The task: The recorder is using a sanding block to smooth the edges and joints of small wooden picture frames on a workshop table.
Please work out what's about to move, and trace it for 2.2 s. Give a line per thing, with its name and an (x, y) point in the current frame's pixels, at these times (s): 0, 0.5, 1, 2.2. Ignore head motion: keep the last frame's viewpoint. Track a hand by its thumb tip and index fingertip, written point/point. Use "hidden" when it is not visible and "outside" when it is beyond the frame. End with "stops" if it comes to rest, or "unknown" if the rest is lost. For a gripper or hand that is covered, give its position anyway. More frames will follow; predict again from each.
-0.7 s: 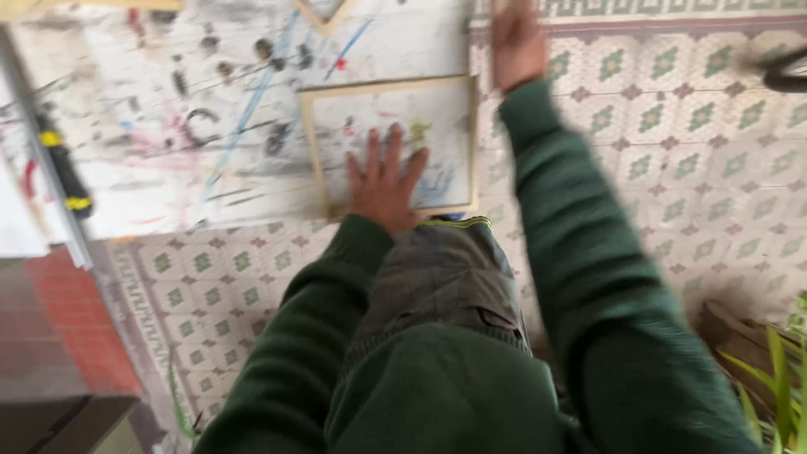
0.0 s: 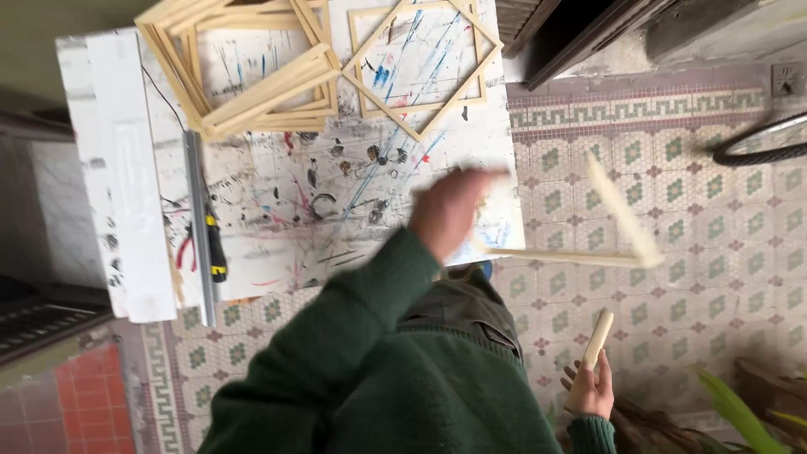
small wooden picture frame: (555, 211) (444, 58) (416, 45) (392, 56)
sanding block: (595, 349) (582, 322) (595, 283) (422, 224)
left hand: (474, 186)/(501, 171) (407, 98)/(406, 98) (402, 94)/(402, 95) (221, 111)/(219, 105)
right hand: (586, 361)/(601, 350) (580, 333)/(593, 316) (596, 292)/(606, 273) (433, 254)/(448, 221)

